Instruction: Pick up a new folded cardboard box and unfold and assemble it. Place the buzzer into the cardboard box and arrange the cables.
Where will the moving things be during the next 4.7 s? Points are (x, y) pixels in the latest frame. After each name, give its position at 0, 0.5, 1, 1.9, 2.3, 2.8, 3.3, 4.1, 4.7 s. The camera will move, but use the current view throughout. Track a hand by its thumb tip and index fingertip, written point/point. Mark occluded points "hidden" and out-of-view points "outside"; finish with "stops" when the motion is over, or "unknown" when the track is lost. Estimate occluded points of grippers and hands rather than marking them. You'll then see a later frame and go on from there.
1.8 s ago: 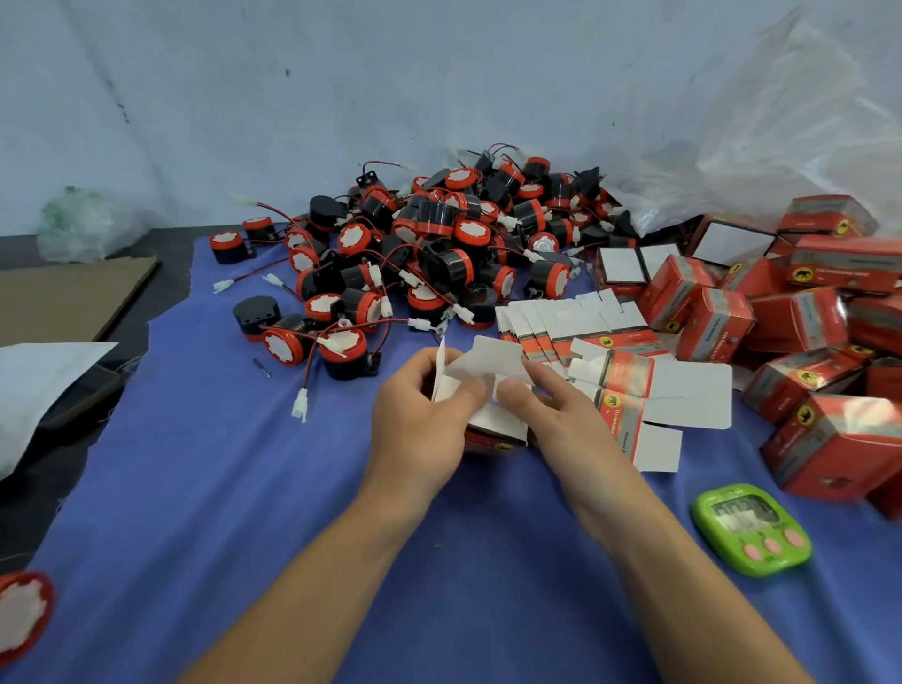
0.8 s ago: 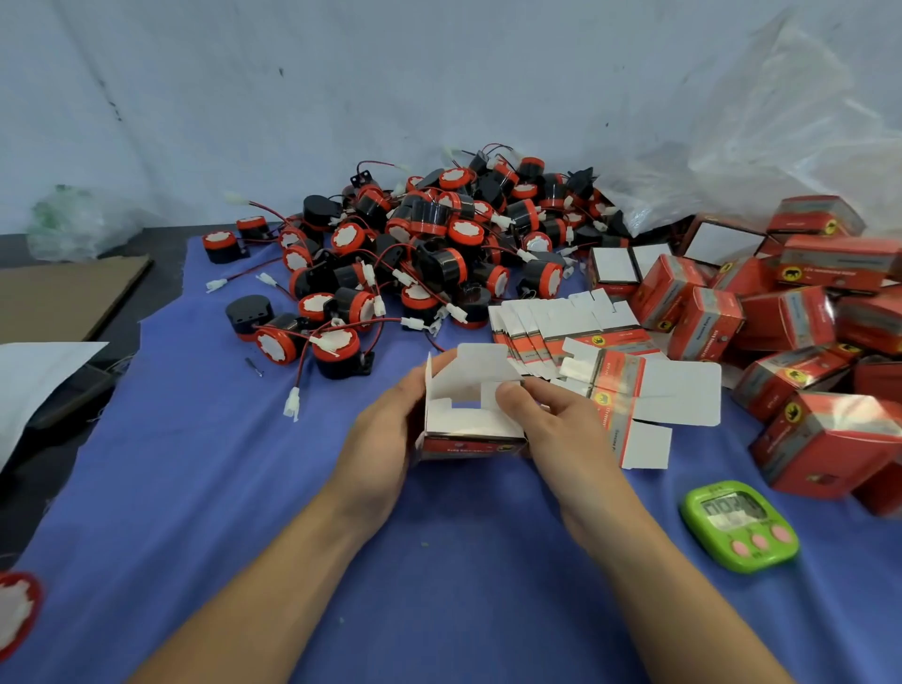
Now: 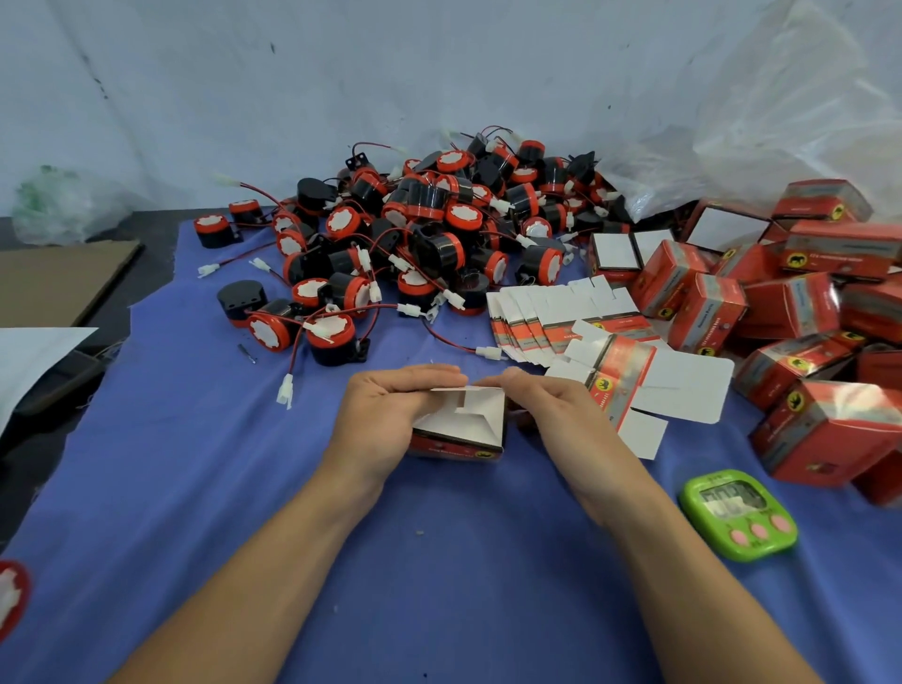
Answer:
red cardboard box: (461, 422) (461, 432) (464, 429) (461, 442) (472, 379) (462, 390) (460, 380) (470, 381) (472, 384)
red and black buzzer with cable: (333, 338) (333, 338) (333, 338) (333, 338) (333, 338) (333, 338) (333, 338) (322, 341) (421, 366)
left hand: (446, 392)/(468, 379) (454, 416)/(475, 388) (438, 378)/(467, 365) (457, 393)/(457, 340) (451, 365)/(438, 320) (418, 379)/(418, 339) (327, 362)/(302, 325) (315, 329)/(339, 329) (454, 391)/(425, 329)
right hand: (497, 376)/(464, 394) (490, 415)/(467, 401) (472, 412)/(454, 416) (460, 434)/(443, 389) (483, 429)/(458, 421) (481, 421)/(488, 371) (474, 419)/(459, 417) (499, 407)/(473, 379) (485, 401)/(477, 348)

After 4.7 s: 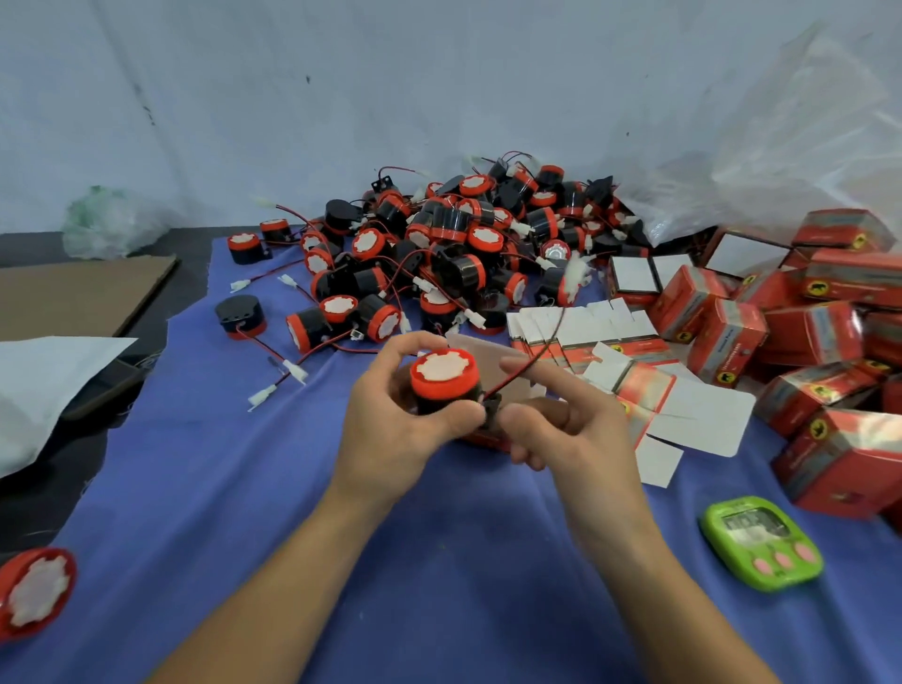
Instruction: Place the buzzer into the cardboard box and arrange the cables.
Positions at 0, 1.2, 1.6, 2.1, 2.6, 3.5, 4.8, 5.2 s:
red cardboard box: (496, 402) (499, 417) (501, 423) (509, 420) (488, 420) (494, 416) (492, 413) (496, 398)
red and black buzzer with cable: (447, 384) (490, 414) (495, 423) (485, 420) (474, 417) (477, 419) (477, 416) hidden
left hand: (479, 409)/(451, 348) (485, 459)/(484, 354) (487, 455)/(480, 358) (515, 436)/(502, 417) (466, 401)/(474, 388) (470, 411)/(482, 355) (477, 406)/(483, 390) (507, 432)/(526, 396)
right hand: (509, 419)/(501, 368) (510, 394)/(543, 440) (516, 407)/(526, 397) (528, 397)/(509, 405) (525, 409)/(513, 408) (557, 359)/(616, 284) (526, 415)/(519, 430) (522, 416)/(516, 428)

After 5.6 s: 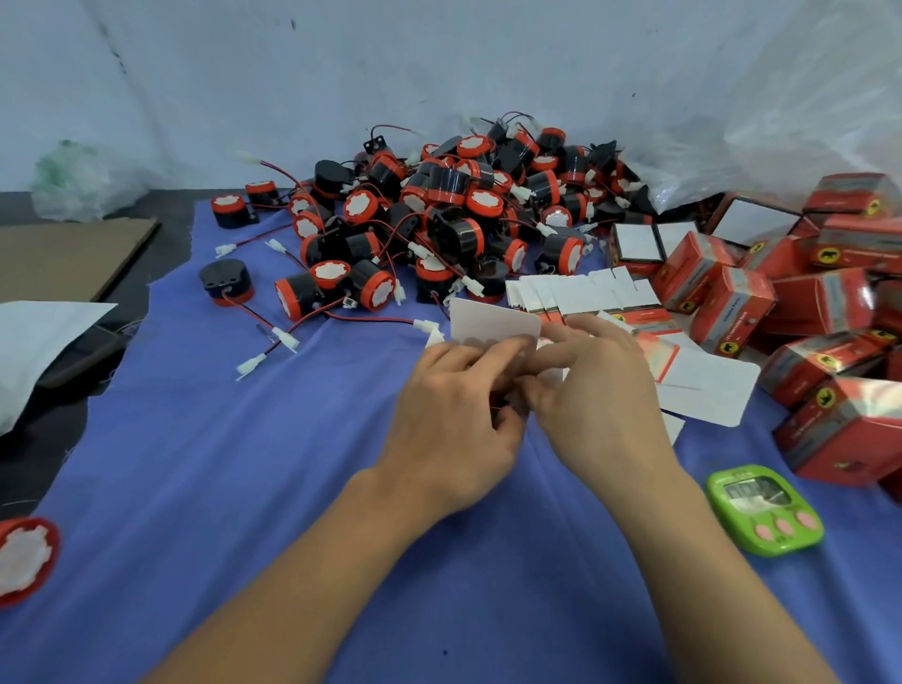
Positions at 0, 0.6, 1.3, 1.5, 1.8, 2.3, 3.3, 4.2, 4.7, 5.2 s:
red cardboard box: (498, 364) (502, 366) (494, 387) (492, 391) (491, 392) (490, 387) (483, 384) (485, 395) (477, 393) (475, 403)
red and black buzzer with cable: hidden hidden hidden hidden hidden (475, 380) hidden (483, 393) (463, 393) (463, 403)
left hand: (506, 402)/(520, 338) (505, 406)/(516, 375) (504, 389)/(539, 362) (481, 394)/(528, 355) (484, 398)/(516, 353) (499, 402)/(522, 382) (515, 414)/(508, 434) (463, 386)/(482, 357) (443, 395)/(472, 345) (457, 347)/(471, 359)
right hand: (528, 381)/(502, 371) (553, 370)/(529, 356) (539, 380)/(520, 356) (539, 411)/(510, 364) (516, 407)/(499, 369) (525, 396)/(514, 381) (514, 382)/(499, 385) (514, 378)/(520, 398) (518, 360)/(492, 365) (497, 386)/(488, 373)

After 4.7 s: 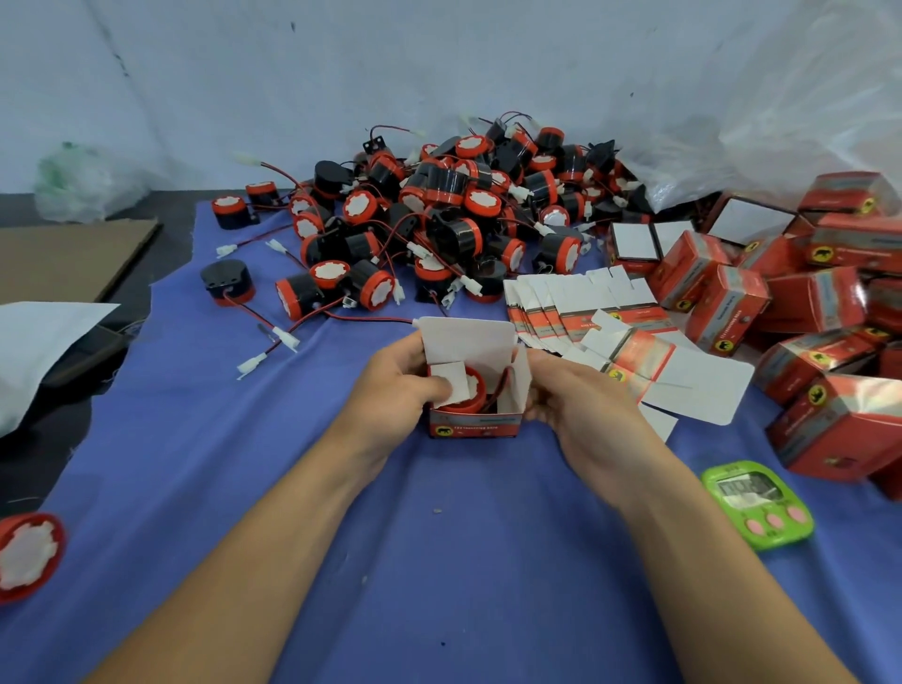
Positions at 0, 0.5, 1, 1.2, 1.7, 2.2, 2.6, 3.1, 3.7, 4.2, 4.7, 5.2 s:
red cardboard box: (475, 391) (472, 400) (481, 411) (481, 415) (485, 417) (488, 428) (490, 416) (493, 413) (490, 419) (501, 409) (493, 403) (484, 397)
red and black buzzer with cable: (461, 391) (461, 400) (479, 404) (477, 406) hidden hidden hidden hidden hidden hidden hidden hidden
left hand: (441, 393)/(469, 344) (455, 345)/(469, 357) (469, 381)/(488, 368) (469, 379)/(483, 369) (454, 393)/(488, 373) (460, 427)/(500, 378) (478, 434)/(484, 381) (466, 402)/(481, 375) (473, 414)/(487, 383) (468, 437)/(493, 387) (487, 411)/(492, 370) (478, 436)/(481, 380)
right hand: (515, 358)/(490, 363) (494, 384)/(485, 370) (500, 396)/(488, 369) (501, 396)/(485, 375) (500, 382)/(498, 371) (496, 441)/(484, 400) (493, 437)/(490, 394) (494, 394)/(487, 375) (485, 411)/(479, 378) (511, 397)/(496, 353) (495, 408)/(496, 366) (491, 422)/(505, 380)

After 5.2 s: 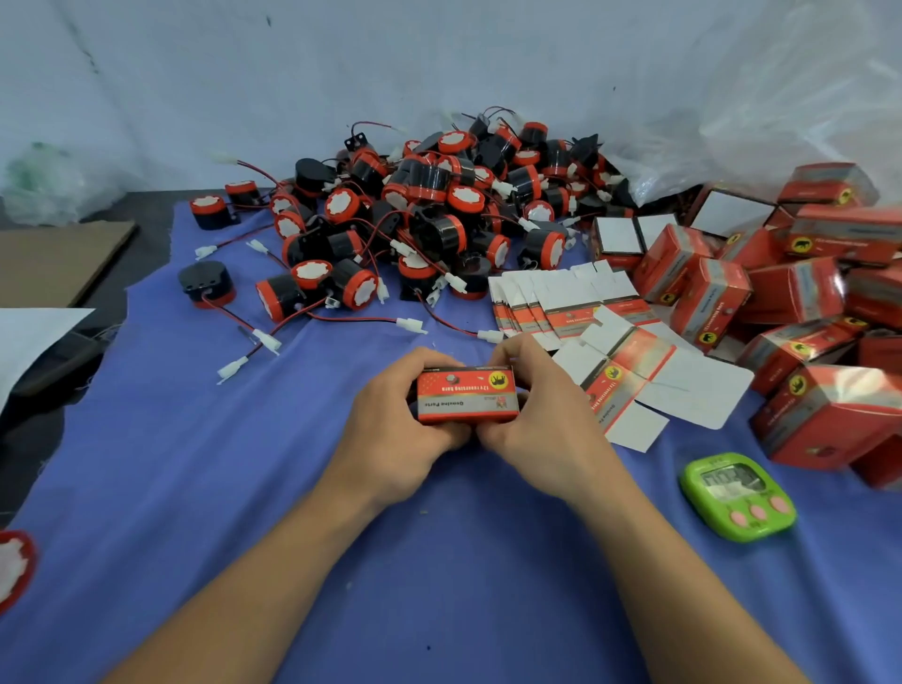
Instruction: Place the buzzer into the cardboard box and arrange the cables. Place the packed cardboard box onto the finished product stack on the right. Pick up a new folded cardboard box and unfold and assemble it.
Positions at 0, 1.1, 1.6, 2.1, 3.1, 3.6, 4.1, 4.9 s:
red cardboard box: (468, 395) (613, 208) stops
red and white cardboard box blank: (638, 377) (643, 376) (487, 354) (477, 351) (439, 356) (448, 354) (504, 364) (493, 391)
left hand: (463, 435)/(465, 378) (454, 401)/(469, 387) (423, 364)/(457, 387) (435, 387)/(446, 372) (438, 368)/(463, 367) (425, 379)/(437, 349) (480, 421)/(486, 319) (501, 417)/(476, 326)
right hand: (476, 420)/(488, 377) (557, 370)/(564, 379) (445, 394)/(438, 353) (445, 408)/(501, 295) (424, 452)/(429, 335) (497, 383)/(514, 416) (540, 371)/(554, 394) (532, 338)/(525, 381)

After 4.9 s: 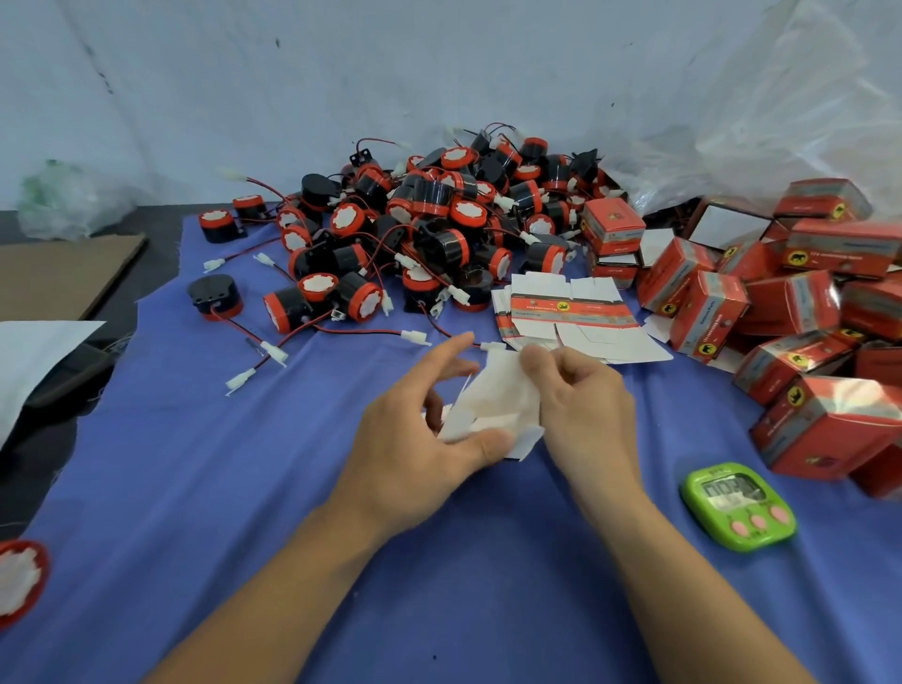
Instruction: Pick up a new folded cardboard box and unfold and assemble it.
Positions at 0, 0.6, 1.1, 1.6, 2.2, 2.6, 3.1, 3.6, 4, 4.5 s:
red and white cardboard box blank: (498, 403) (462, 385) (444, 391) (433, 394) (462, 409) (461, 410) (455, 416) (490, 385) (475, 398) (473, 405)
left hand: (506, 429)/(480, 339) (464, 381)/(450, 364) (404, 366)/(437, 360) (396, 360)/(416, 347) (447, 415)/(471, 376) (428, 401)/(468, 362) (429, 407)/(451, 361) (470, 446)/(460, 361) (437, 411)/(483, 363) (466, 403)/(472, 369)
right hand: (535, 351)/(529, 393) (476, 385)/(467, 360) (469, 387)/(454, 353) (481, 393)/(449, 372) (478, 401)/(459, 395) (485, 406)/(464, 394) (482, 415)/(460, 398) (516, 363)/(494, 346) (497, 386)/(489, 362) (489, 397)/(479, 378)

